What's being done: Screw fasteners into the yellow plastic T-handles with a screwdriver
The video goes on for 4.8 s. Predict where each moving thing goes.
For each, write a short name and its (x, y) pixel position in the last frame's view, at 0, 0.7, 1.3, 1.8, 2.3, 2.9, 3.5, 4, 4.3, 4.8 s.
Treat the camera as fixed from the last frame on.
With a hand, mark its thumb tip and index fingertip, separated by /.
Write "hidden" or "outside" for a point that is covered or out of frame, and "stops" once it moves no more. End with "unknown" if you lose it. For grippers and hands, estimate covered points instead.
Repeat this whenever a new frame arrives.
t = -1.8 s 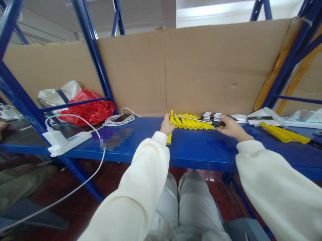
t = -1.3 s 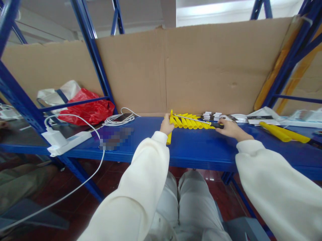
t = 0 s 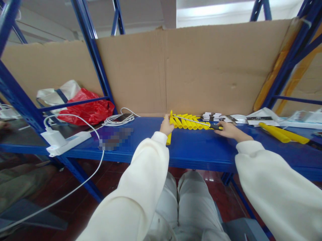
long screwdriver with black and yellow grip: (209, 126) (209, 125) (208, 126) (212, 128) (207, 134) stops
yellow plastic T-handle: (171, 127) (171, 127) (171, 127) (171, 128) (168, 126) (166, 126) (164, 126) (161, 125) (161, 124) (201, 124)
left hand: (176, 125)/(173, 115) (177, 125)/(173, 115) (172, 127)/(173, 118) (172, 127)/(172, 117) (169, 125)/(167, 116) (167, 124)/(164, 113) (167, 121)/(159, 109) (165, 120)/(155, 109) (162, 119)/(155, 111) (208, 116)/(205, 114)
right hand: (213, 130)/(215, 128) (214, 130)/(215, 130) (214, 131)/(216, 131) (221, 133)/(224, 131) (214, 138)/(213, 136) (172, 132)/(171, 131) (169, 130)/(167, 130) (169, 130)/(166, 125) (194, 119)/(193, 116) (220, 124)/(220, 123)

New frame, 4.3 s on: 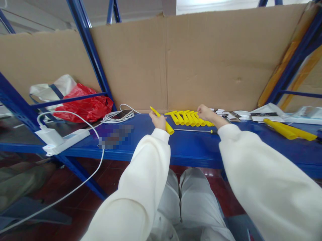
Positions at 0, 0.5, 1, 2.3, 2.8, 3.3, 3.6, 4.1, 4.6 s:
yellow plastic T-handle: (163, 121) (204, 121) (221, 122) (182, 122) stops
flat metal blade: hidden hidden hidden (197, 117) (196, 118) (198, 118) (200, 119) (209, 110) (229, 121)
left hand: (164, 115)/(156, 107) (212, 112)/(208, 110) (229, 116)/(227, 113) (181, 125)/(195, 121) (180, 126)/(195, 122) (181, 126)/(195, 122) (182, 125)/(198, 121) stops
right hand: (197, 116)/(195, 112) (223, 120)/(223, 119) (231, 119)/(230, 115) (219, 122)/(215, 123) (220, 123)/(215, 124) (222, 119)/(219, 122) (204, 119)/(207, 123) (212, 112)/(212, 116) (223, 117)/(227, 117)

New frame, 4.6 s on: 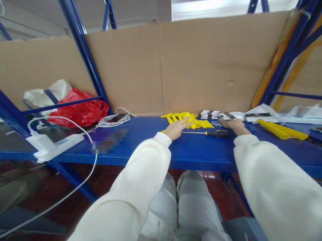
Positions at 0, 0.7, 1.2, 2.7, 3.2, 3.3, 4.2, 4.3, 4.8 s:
yellow plastic T-handle: (180, 125) (180, 125) (180, 126) (182, 125) (182, 124) (182, 124) (171, 113) (169, 114) (166, 121)
left hand: (177, 129)/(192, 122) (179, 128)/(194, 124) (180, 129)/(194, 123) (179, 129)/(192, 123) (181, 127)/(195, 120) (181, 127)/(194, 120) (173, 119)/(174, 113) (171, 119)/(172, 114) (171, 123)/(170, 124)
right hand: (218, 119)/(223, 118) (207, 115)/(204, 110) (197, 121)/(187, 119) unknown

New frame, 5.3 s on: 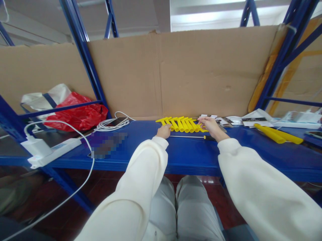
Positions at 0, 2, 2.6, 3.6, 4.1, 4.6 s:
yellow plastic T-handle: (270, 134) (275, 127) (178, 113) (173, 122) (169, 122) (156, 124)
black and white packaging card: hidden (259, 112) (171, 109) (176, 120) (176, 121) (178, 125)
left hand: (169, 129)/(172, 125) (169, 125)/(171, 117) (172, 113)/(165, 106) (168, 113)/(171, 115) (166, 110)/(171, 114) (159, 119)/(159, 119)
right hand: (197, 121)/(197, 119) (262, 123)/(263, 122) (181, 119)/(183, 110) (182, 120)/(182, 117) (181, 123)/(186, 126) (184, 119)/(190, 122)

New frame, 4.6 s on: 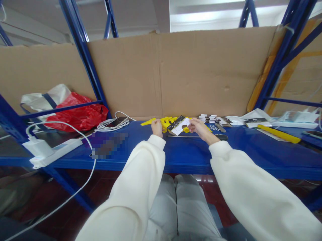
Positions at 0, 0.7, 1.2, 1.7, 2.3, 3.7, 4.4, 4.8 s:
long screwdriver with black and yellow grip: (201, 137) (201, 137) (201, 137) (201, 137) (204, 138) (210, 123) stops
yellow plastic T-handle: (157, 125) (160, 124) (161, 125) (167, 125) (169, 128) (163, 132) stops
black and white packaging card: (179, 125) (225, 116) hidden hidden (224, 121) hidden hidden hidden
left hand: (159, 119)/(159, 119) (164, 119)/(158, 117) (165, 120)/(159, 117) (167, 117)/(166, 115) (171, 120)/(174, 120) (167, 128)/(169, 126) stops
right hand: (184, 120)/(189, 122) (229, 112)/(226, 112) unknown

